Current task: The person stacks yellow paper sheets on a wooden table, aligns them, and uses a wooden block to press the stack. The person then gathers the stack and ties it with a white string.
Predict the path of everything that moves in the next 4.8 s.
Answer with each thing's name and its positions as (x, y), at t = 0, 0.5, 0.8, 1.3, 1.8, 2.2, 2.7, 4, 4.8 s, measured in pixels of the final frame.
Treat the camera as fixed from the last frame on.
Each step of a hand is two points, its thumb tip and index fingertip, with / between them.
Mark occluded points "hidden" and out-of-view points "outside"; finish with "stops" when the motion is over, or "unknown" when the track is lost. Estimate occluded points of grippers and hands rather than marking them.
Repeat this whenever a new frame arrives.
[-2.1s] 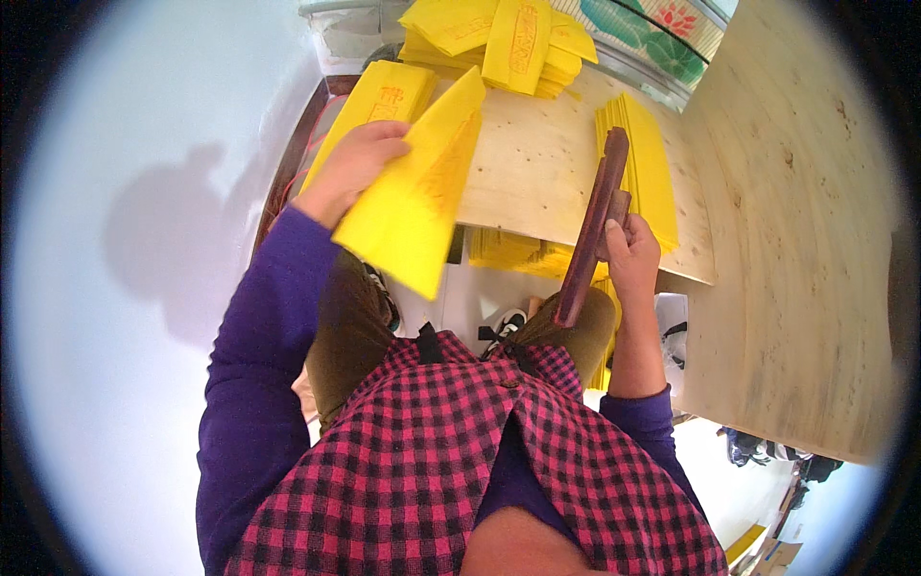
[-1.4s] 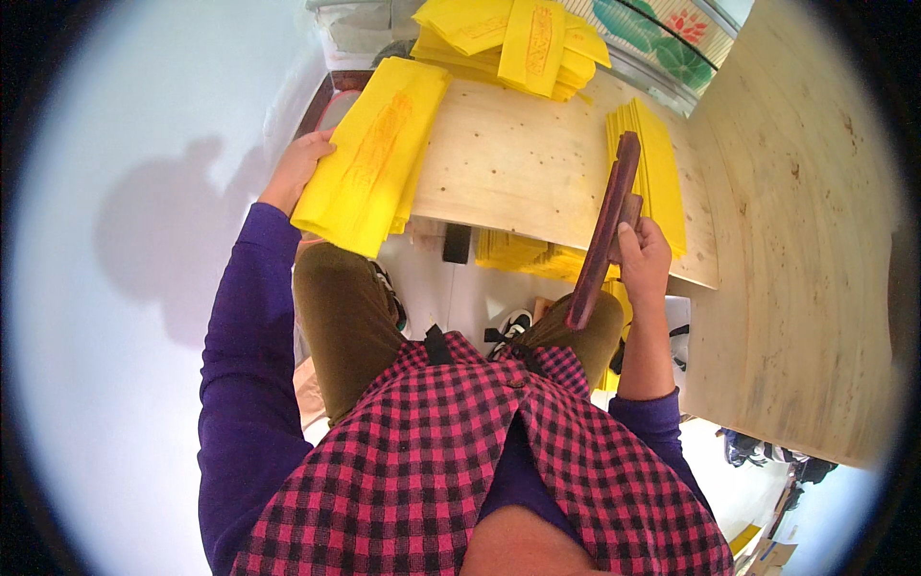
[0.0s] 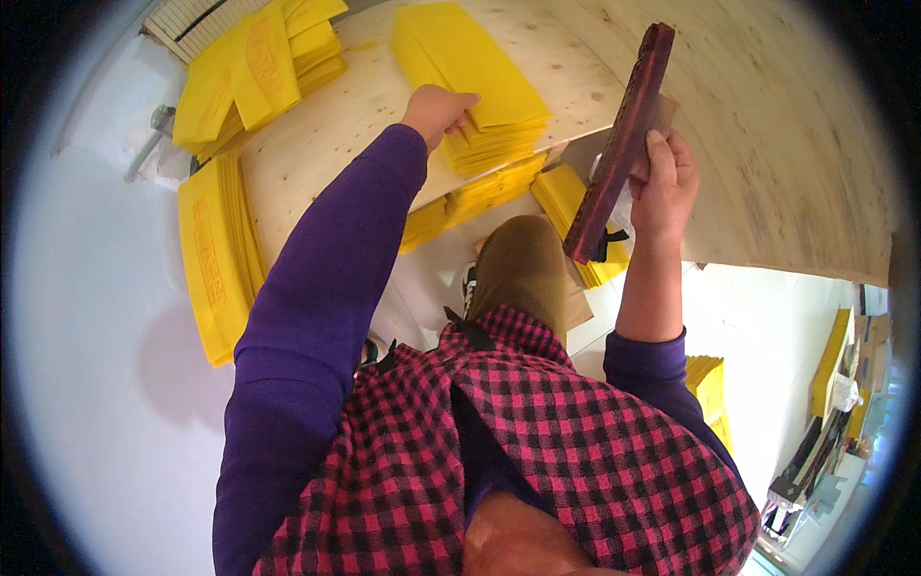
long dark red wooden stamp block: (622, 144) (604, 142) (546, 135) (402, 174) (348, 185) (348, 191) (350, 194) (566, 137) (593, 159)
folded yellow paper sheet: (472, 65) (443, 81) (366, 143) (342, 193) (339, 197) (339, 200) (341, 197) (291, 223) (286, 226)
left hand: (476, 99)/(465, 109) (414, 115)/(418, 113) (344, 206)/(350, 198) (350, 252)/(359, 250) (357, 257)/(368, 254) (358, 259)/(367, 256) (356, 258)/(366, 256) (335, 273)/(328, 271) (463, 100)/(451, 109)
right hand: (652, 128)/(643, 135) (632, 131)/(622, 133) (571, 119)/(561, 122) (400, 155)/(418, 155) (333, 175)/(355, 163) (332, 183)/(349, 171) (334, 185)/(351, 176) (592, 115)/(581, 120) (623, 143)/(613, 152)

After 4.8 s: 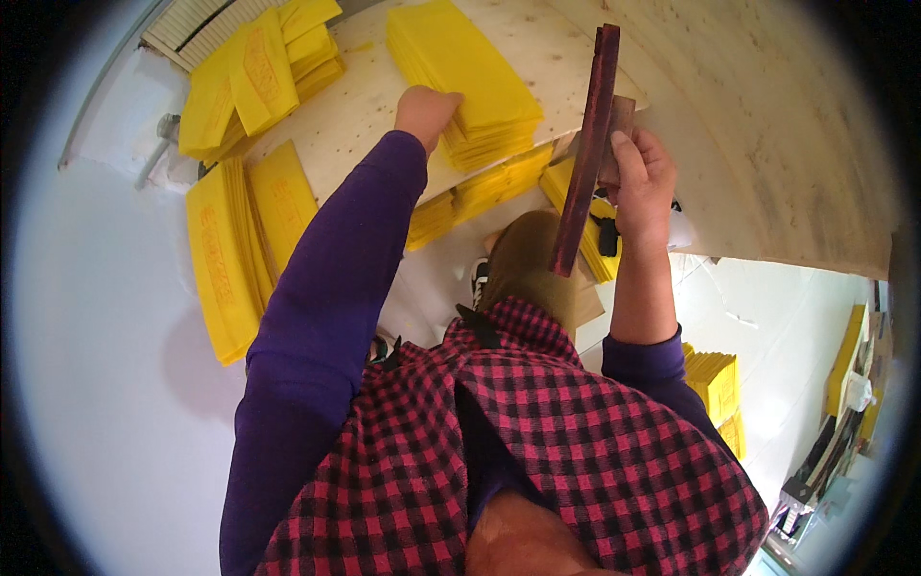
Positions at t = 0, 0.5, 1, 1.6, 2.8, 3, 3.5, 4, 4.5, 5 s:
long dark red wooden stamp block: (589, 150) (567, 145) (469, 156) (412, 173) (383, 177) (382, 177) (379, 122) (615, 124) (585, 284) (530, 273)
folded yellow paper sheet: (466, 65) (421, 93) (370, 177) (375, 178) (376, 177) (376, 176) (378, 174) (377, 177) (374, 182) (369, 188)
left hand: (458, 96)/(448, 106) (386, 136)/(389, 129) (373, 228)/(379, 225) (390, 237)/(392, 237) (401, 248)/(409, 247) (400, 248)/(409, 247) (397, 246)/(407, 242) (393, 245)/(402, 244) (374, 250)/(383, 247) (360, 260)/(370, 256)
right hand: (619, 132)/(610, 142) (594, 125)/(585, 136) (479, 131)/(486, 138) (406, 153)/(429, 150) (366, 169)/(384, 158) (364, 167)/(383, 157) (364, 100)/(392, 95) (628, 133)/(639, 129) (590, 279)/(601, 277) (542, 281)/(543, 282)

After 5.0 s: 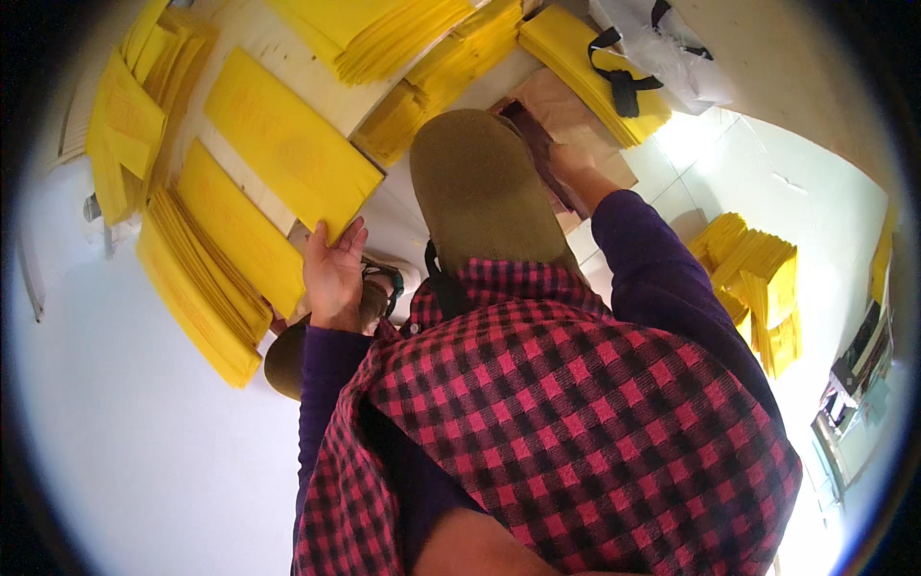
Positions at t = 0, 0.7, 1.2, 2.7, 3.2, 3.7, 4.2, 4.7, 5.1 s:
long dark red wooden stamp block: (538, 151) (529, 122) hidden hidden hidden hidden hidden hidden hidden
folded yellow paper sheet: (292, 144) (286, 132) (265, 126) stops
folded yellow paper sheet: (129, 118) (129, 118) (129, 118) (129, 118) (129, 118) (138, 92) (141, 110) (177, 159) (242, 208)
left hand: (317, 226)/(328, 214) (319, 207)/(330, 195) (336, 216)/(357, 216) unknown
right hand: (555, 159)/(556, 158) (554, 155)/(557, 155) (562, 139)/(568, 139) unknown

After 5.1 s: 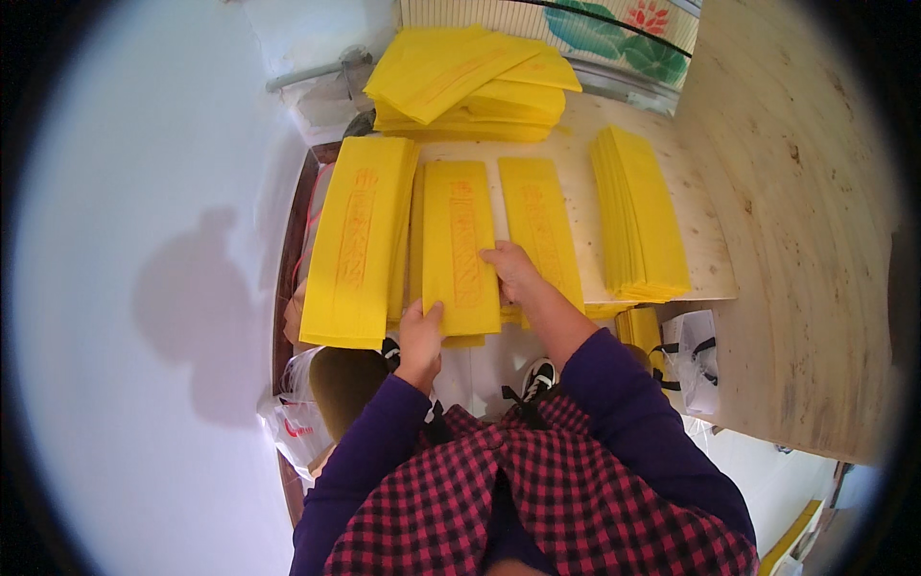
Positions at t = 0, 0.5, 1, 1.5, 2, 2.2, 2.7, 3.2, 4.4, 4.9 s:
folded yellow paper sheet: (416, 259) hidden hidden hidden (455, 272) (465, 295) (470, 308) (470, 311) hidden hidden
folded yellow paper sheet: (460, 246) (455, 254) (450, 255) (451, 257) (463, 267) (471, 292) (476, 306) (483, 309) (357, 233) (356, 240)
left hand: (439, 303)/(445, 297) (436, 323)/(438, 316) (429, 340)/(412, 329) (426, 334)/(417, 326) (439, 336)/(443, 324) (446, 362)/(454, 347) (436, 317)/(446, 311) (463, 304)/(460, 286) (325, 232)/(319, 211) (327, 232)/(321, 221)
right hand: (479, 248)/(471, 246) (473, 260)/(470, 256) (480, 261)/(482, 252) (482, 264)/(481, 251) (494, 265)/(493, 260) (505, 288)/(486, 294) (504, 307)/(490, 309) (512, 311)/(501, 304) (385, 255)/(400, 221) (421, 254)/(436, 237)

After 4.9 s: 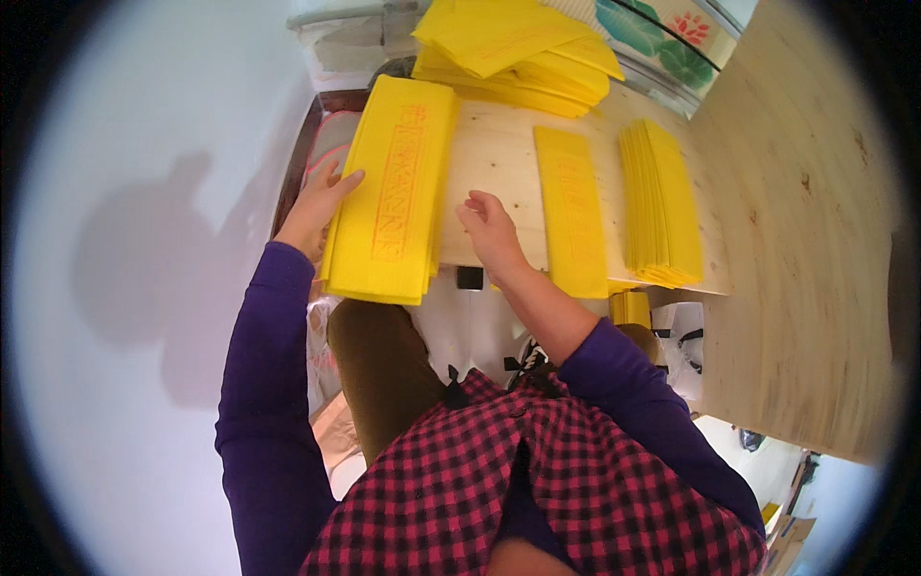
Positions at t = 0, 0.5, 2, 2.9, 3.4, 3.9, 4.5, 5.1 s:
folded yellow paper sheet: (394, 184) (394, 184) (390, 187) (440, 106) (456, 153) (462, 171) (459, 181) (463, 167)
thick stack of red-stamped yellow papers: (391, 192) (391, 192) (389, 194) (431, 101) (459, 91) (472, 83) (477, 101) (497, 95)
left hand: (359, 173)/(346, 163) (353, 170)/(369, 179) (366, 149)/(381, 156) (390, 90)/(368, 45) (432, 164)/(415, 103) (434, 159)/(416, 108) (441, 175)/(403, 95) (456, 173)/(399, 81)
right hand: (459, 209)/(472, 195) (568, 213)/(577, 207) (417, 149)/(407, 161) (466, 80)/(488, 37) (500, 162)/(494, 85) (492, 152)/(499, 88) (511, 167)/(495, 113) (547, 166)/(544, 97)

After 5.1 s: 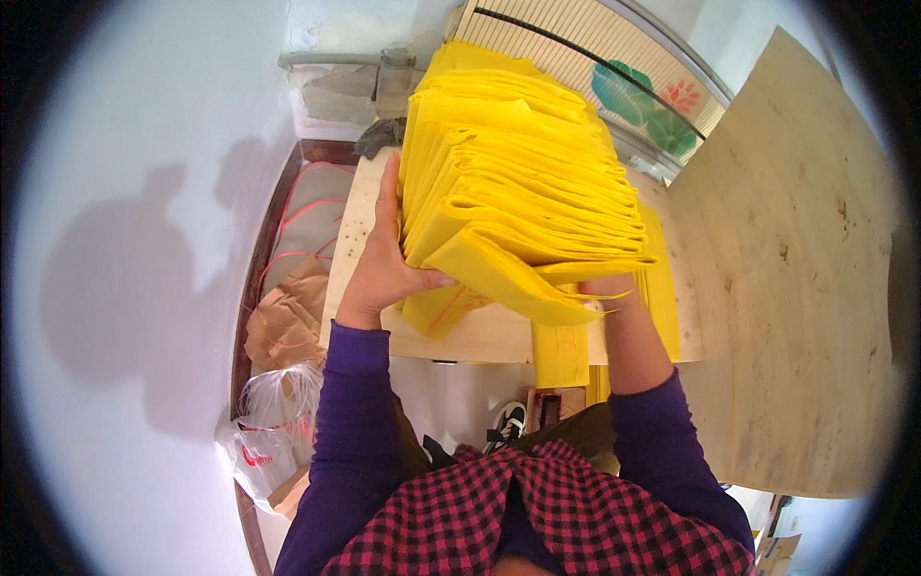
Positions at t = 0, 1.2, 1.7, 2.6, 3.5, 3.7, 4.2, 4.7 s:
thick stack of red-stamped yellow papers: (511, 202) (496, 200) (491, 201) (485, 208) (502, 206) (502, 203) stops
left hand: (459, 286)/(400, 163) (464, 284)/(390, 154) stops
right hand: (554, 283)/(552, 197) (531, 164)/(531, 114) (519, 188)/(535, 138) (512, 219)/(537, 168) (534, 107)/(537, 104) (537, 109)/(550, 113) (549, 98)/(563, 96) (559, 95)/(564, 85)

